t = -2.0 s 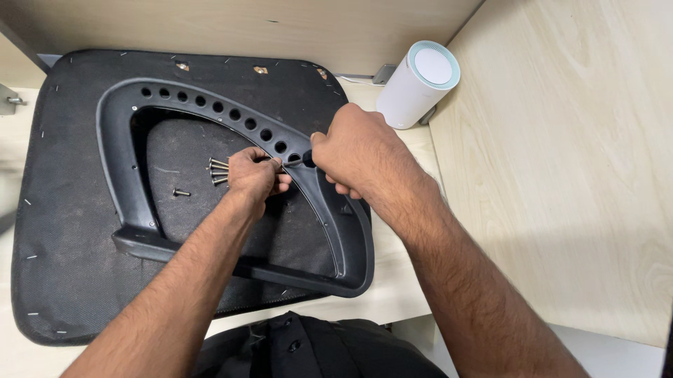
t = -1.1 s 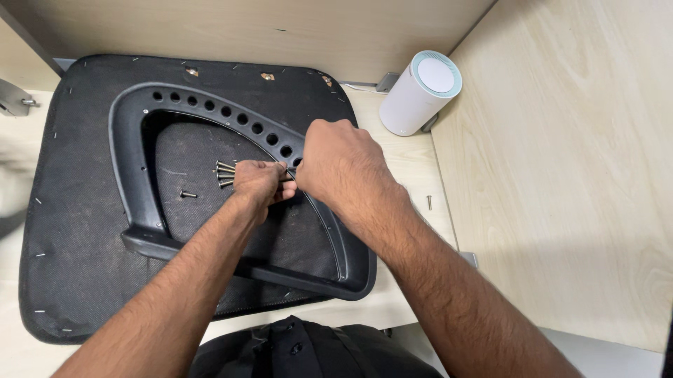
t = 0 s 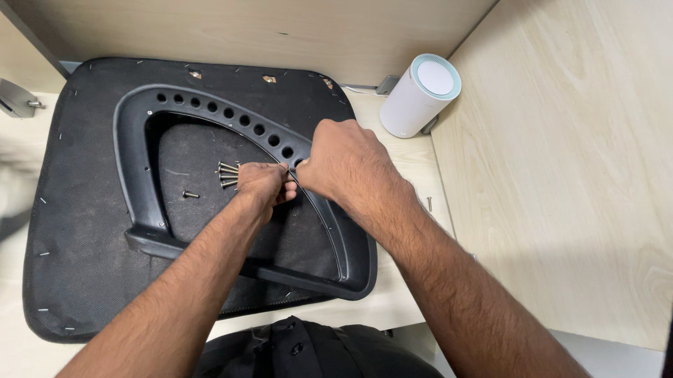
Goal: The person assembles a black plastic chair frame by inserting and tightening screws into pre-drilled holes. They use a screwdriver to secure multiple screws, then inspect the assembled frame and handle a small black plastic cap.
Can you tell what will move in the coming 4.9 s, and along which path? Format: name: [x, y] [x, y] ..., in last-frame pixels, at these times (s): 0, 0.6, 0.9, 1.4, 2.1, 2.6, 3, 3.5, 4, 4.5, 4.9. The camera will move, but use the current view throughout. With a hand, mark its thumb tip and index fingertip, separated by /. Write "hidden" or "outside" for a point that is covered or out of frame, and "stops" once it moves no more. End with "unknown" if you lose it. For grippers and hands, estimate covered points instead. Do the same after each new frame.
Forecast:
black-handled screwdriver: [293, 170] [301, 168] [293, 169] [292, 167] [307, 161] [298, 164] [308, 160] [297, 166] [298, 166] [314, 166] [314, 166]
right hand: [318, 176]/[334, 175] [321, 174]/[333, 170] [316, 177]/[335, 175] [315, 171]/[332, 173] [324, 167]/[332, 162] [317, 169]/[337, 179] [322, 171]/[334, 168] [319, 168]/[338, 183] [319, 168]/[337, 166] [328, 175]/[328, 151] [330, 169]/[338, 160]

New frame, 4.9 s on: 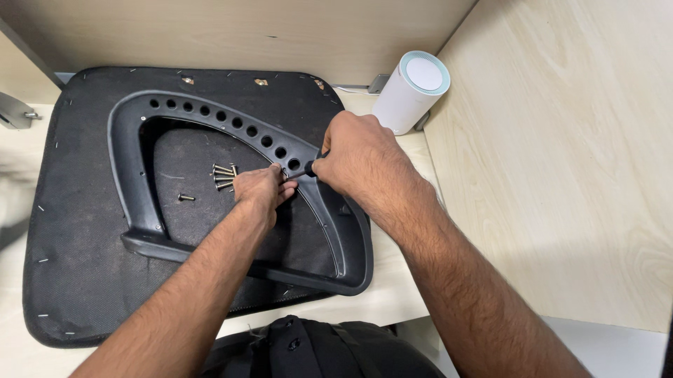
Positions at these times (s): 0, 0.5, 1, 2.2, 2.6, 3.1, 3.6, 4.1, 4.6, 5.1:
black-handled screwdriver: [310, 168] [307, 166] [278, 137] [251, 133] [241, 131] [229, 129] hidden hidden hidden hidden
left hand: [275, 166]/[282, 174] [257, 183]/[264, 186] [218, 146]/[218, 145] [220, 134]/[230, 140] stops
right hand: [326, 170]/[333, 162] [321, 166]/[331, 156] [288, 137]/[305, 127] [258, 147]/[271, 133] [231, 137]/[253, 151] [230, 136]/[254, 126] [226, 128]/[238, 124] [211, 137]/[234, 141] [221, 126]/[242, 123] [229, 130]/[246, 127]

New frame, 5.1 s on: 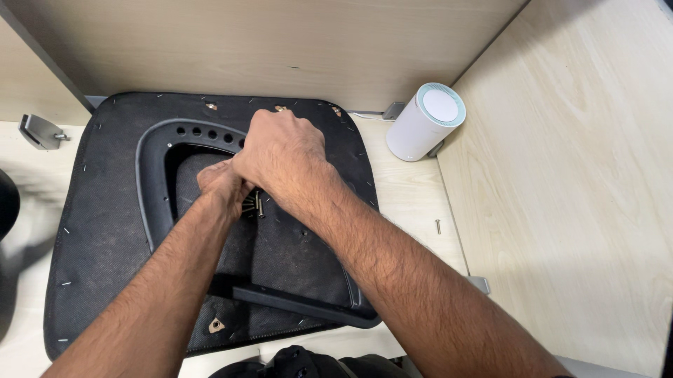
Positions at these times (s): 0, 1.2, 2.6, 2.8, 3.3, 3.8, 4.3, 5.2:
right hand: [252, 159]/[268, 156] [249, 145]/[260, 142] [240, 152]/[259, 153] [247, 147]/[259, 145] [246, 152]/[262, 147] stops

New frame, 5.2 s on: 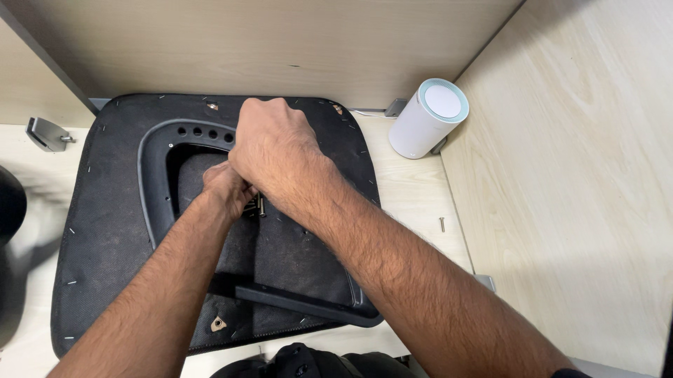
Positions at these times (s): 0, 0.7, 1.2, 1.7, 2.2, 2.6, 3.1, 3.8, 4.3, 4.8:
black-handled screwdriver: hidden hidden hidden [254, 153] [247, 186] [251, 183] [249, 185] [264, 203] [278, 211] [276, 172]
small silver screw: hidden hidden hidden hidden hidden hidden hidden [247, 161] [242, 169] [237, 177]
left hand: [246, 159]/[255, 165] [240, 152]/[255, 160] [245, 156]/[257, 162] [243, 148]/[254, 159] [244, 152]/[253, 157] [237, 153]/[250, 157] [236, 154]/[247, 154] [243, 151]/[249, 161] [239, 175]/[238, 180] [218, 174]/[226, 173]
right hand: [251, 151]/[264, 145] [249, 143]/[273, 142] [250, 147]/[274, 144] [263, 158]/[277, 148] [246, 190]/[262, 209] [237, 204]/[263, 224] [231, 202]/[246, 221] [266, 223]/[267, 244] [293, 215]/[297, 241] [283, 183]/[289, 203]

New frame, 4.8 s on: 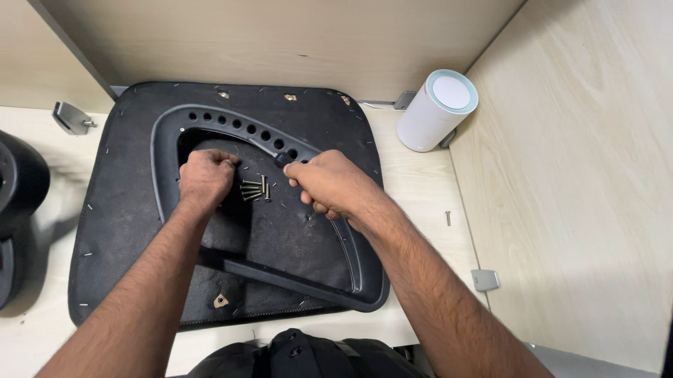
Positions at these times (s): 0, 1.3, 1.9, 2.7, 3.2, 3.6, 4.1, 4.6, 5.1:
black-handled screwdriver: [284, 161] [201, 148] [189, 144] [180, 146] [155, 142] [162, 143] hidden hidden hidden
left hand: [228, 164]/[236, 162] [202, 145]/[213, 141] [189, 145]/[206, 141] [194, 155]/[220, 154] [188, 146]/[203, 145] [198, 147]/[205, 147] [212, 149]/[219, 150] stops
right hand: [291, 171]/[296, 191] [211, 158]/[220, 175] [202, 145]/[201, 165] [196, 148]/[192, 168] [186, 145]/[200, 145] [182, 143]/[202, 137] [177, 151]/[184, 142] [171, 167]/[190, 153] [180, 145]/[198, 155]

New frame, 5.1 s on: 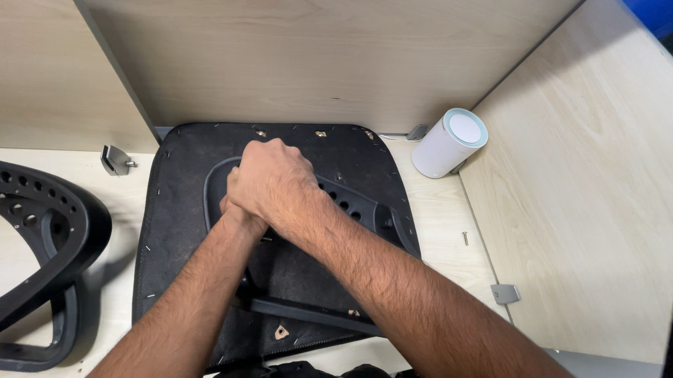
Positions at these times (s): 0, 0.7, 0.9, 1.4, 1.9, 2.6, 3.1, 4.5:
left hand: [251, 181]/[262, 179] [243, 177]/[260, 172] [242, 166]/[259, 165] [237, 178]/[256, 169] [241, 177]/[260, 167] [240, 192]/[266, 178] [257, 178]/[272, 177] [243, 191]/[264, 176]
right hand: [247, 180]/[260, 189] [243, 177]/[264, 177] [241, 175]/[265, 173] [245, 171]/[267, 176] [247, 178]/[260, 179] [255, 181]/[266, 181] [251, 186]/[261, 175] [251, 188]/[264, 184]

